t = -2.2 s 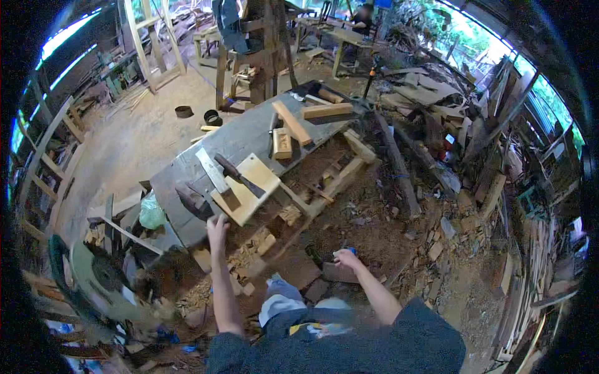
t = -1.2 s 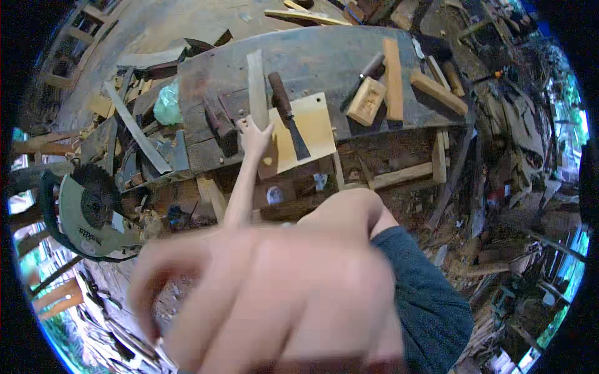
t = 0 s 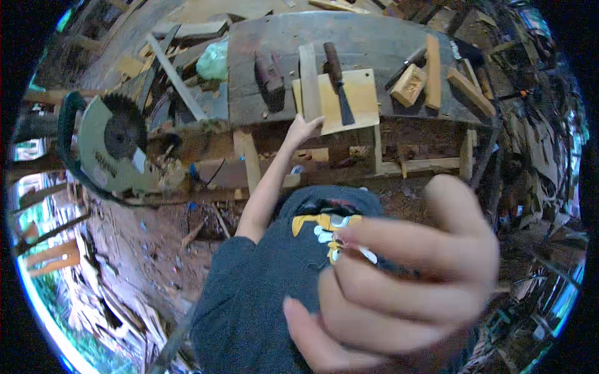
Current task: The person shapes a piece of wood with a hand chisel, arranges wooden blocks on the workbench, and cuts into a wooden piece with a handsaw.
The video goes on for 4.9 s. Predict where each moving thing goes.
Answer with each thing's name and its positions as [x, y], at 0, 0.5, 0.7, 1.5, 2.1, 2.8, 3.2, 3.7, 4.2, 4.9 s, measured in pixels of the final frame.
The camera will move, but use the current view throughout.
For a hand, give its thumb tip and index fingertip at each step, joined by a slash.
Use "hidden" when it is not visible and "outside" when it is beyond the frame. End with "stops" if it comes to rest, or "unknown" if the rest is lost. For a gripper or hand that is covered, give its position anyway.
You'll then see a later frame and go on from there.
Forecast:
pale wooden stick: [310, 82] [308, 86] [307, 87] [306, 92] [327, 112] [327, 126] [326, 127] [322, 125] [323, 129] [319, 129]
wide chisel with dark wooden handle: [338, 82] [338, 82] [338, 82] [350, 62] [375, 173] [363, 189] [355, 189] [348, 185] [359, 200] [354, 135]
left hand: [317, 120]/[305, 120] [318, 118]/[314, 123] [320, 127]/[321, 126] [294, 109]/[323, 115] [312, 125]/[341, 132] [318, 139]/[345, 149] [322, 135]/[347, 147] [325, 135]/[338, 141] [316, 141]/[343, 150] [311, 139]/[336, 143]
right hand: [362, 267]/[348, 268] [427, 158]/[420, 144] [349, 102]/[340, 92] [331, 45]/[340, 47] [383, 234]/[394, 215] [382, 246]/[375, 231] [355, 273]/[360, 239] [348, 255]/[348, 227] [356, 285]/[363, 246] [372, 139]/[371, 146]

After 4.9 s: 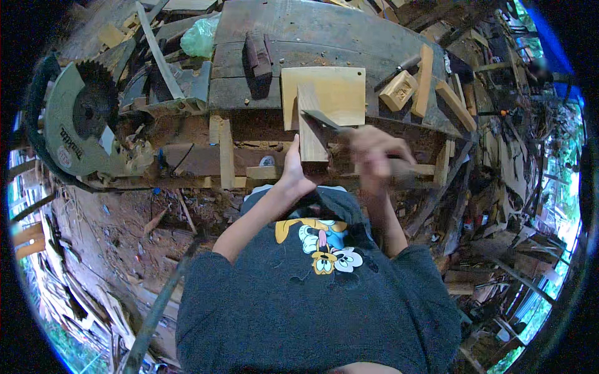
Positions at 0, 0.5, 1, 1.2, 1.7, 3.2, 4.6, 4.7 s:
wide chisel with dark wooden handle: [351, 138] [376, 145] [375, 205] [346, 164] [334, 134] [343, 122] [348, 126] [350, 136]
right hand: [373, 147]/[368, 152] [436, 139]/[426, 149] [400, 267]/[397, 249] [342, 196]/[349, 182] [337, 149]/[340, 151] [343, 122]/[346, 122] [345, 128]/[349, 127] [355, 142]/[357, 140]

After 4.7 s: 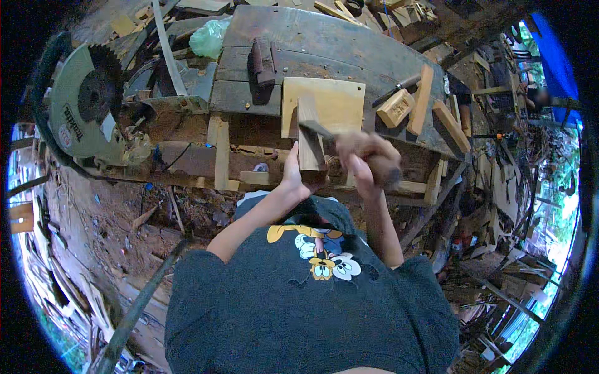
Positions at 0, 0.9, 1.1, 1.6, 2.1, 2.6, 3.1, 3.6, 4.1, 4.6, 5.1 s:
pale wooden stick: [310, 134] [320, 130] [322, 130] [320, 135] [325, 136] [323, 136] [324, 135] [326, 138] [324, 130] [324, 130] [325, 135]
wide chisel with dark wooden handle: [343, 144] [374, 213] [373, 205] [344, 152] [341, 106] [354, 129] [355, 125] [338, 107] [373, 214] [360, 168] [351, 136]
left hand: [297, 141]/[321, 143] [306, 136]/[329, 153] [310, 138]/[332, 157] [310, 138]/[335, 148] [311, 138]/[335, 142] [311, 140]/[331, 147] [312, 140]/[335, 147] [318, 141]/[337, 145] [311, 138]/[333, 151] [314, 140]/[336, 146] [316, 138]/[339, 142]
right hand: [347, 150]/[350, 149] [392, 280]/[397, 266] [385, 258]/[391, 246] [341, 176]/[347, 171] [339, 114]/[342, 114] [348, 130]/[354, 133] [352, 126]/[356, 130] [334, 114]/[340, 117] [393, 274]/[402, 267] [358, 214]/[369, 207] [349, 150]/[351, 142]

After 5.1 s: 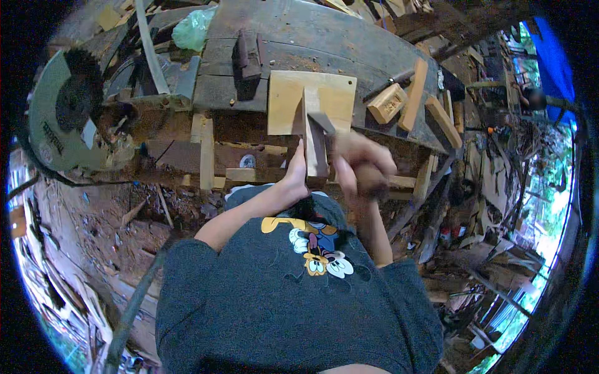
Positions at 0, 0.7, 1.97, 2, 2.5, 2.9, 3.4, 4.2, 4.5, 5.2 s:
pale wooden stick: [314, 134] [314, 138] [300, 140] [301, 141] [301, 136] [302, 134] [299, 139] [302, 140] [294, 127] [286, 124]
wide chisel with dark wooden handle: [343, 147] [327, 108] [318, 135] [318, 124] [357, 147] [351, 229] [329, 172] [313, 109] [374, 193] [322, 192]
left hand: [304, 137]/[329, 142] [305, 136]/[328, 145] [295, 142]/[315, 145] [296, 143]/[315, 146] [291, 148]/[312, 158] [295, 149]/[316, 158] [296, 143]/[316, 147] [289, 134]/[317, 140] [282, 127]/[309, 133] [281, 143]/[304, 148]
right hand: [340, 161]/[344, 153] [322, 117]/[326, 117] [310, 139]/[314, 139] [308, 127]/[311, 126] [367, 144]/[371, 150] [366, 276]/[374, 267] [326, 194]/[332, 191] [311, 118]/[317, 119] [389, 247]/[393, 237] [318, 223]/[328, 223]

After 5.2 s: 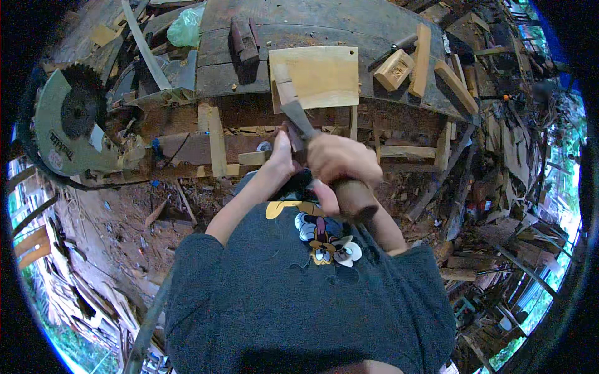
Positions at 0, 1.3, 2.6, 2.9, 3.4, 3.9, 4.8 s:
wide chisel with dark wooden handle: [321, 152] [315, 142] [315, 137] [313, 143] [317, 117] [316, 133] [319, 166]
right hand: [320, 186]/[331, 186] [315, 160]/[324, 164] [336, 216]/[345, 214] [305, 170]/[316, 169] [313, 132]/[324, 134] [316, 155]/[328, 156] [310, 184]/[322, 190]

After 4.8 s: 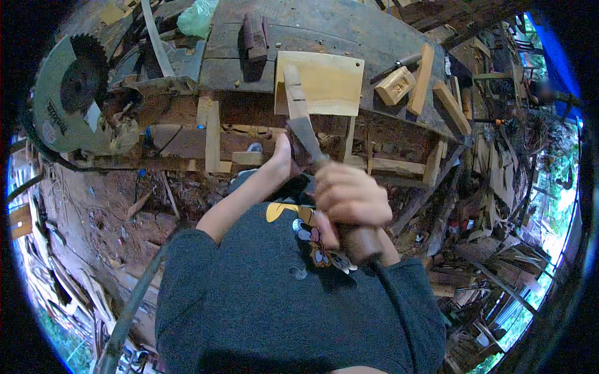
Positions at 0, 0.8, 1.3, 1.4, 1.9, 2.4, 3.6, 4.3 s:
pale wooden stick: [298, 107] [305, 112] [335, 92] [336, 93] [327, 98] [316, 91] [307, 80] [348, 49]
wide chisel with dark wooden handle: [326, 170] [371, 179] [421, 204] [422, 207] [428, 160] [393, 73] [375, 53] [372, 46]
left hand: [288, 125]/[312, 130] [294, 121]/[308, 132] [300, 105]/[323, 131] [301, 107]/[324, 134] [302, 99]/[318, 126] [300, 105]/[296, 103] [298, 93]/[292, 80] [410, 32]/[401, 14]
right hand: [315, 187]/[326, 195] [381, 215]/[391, 216] [433, 298]/[437, 275] [431, 304]/[436, 282] [460, 154]/[457, 162] [423, 46]/[420, 58] [397, 22]/[400, 39] [387, 30]/[386, 26]

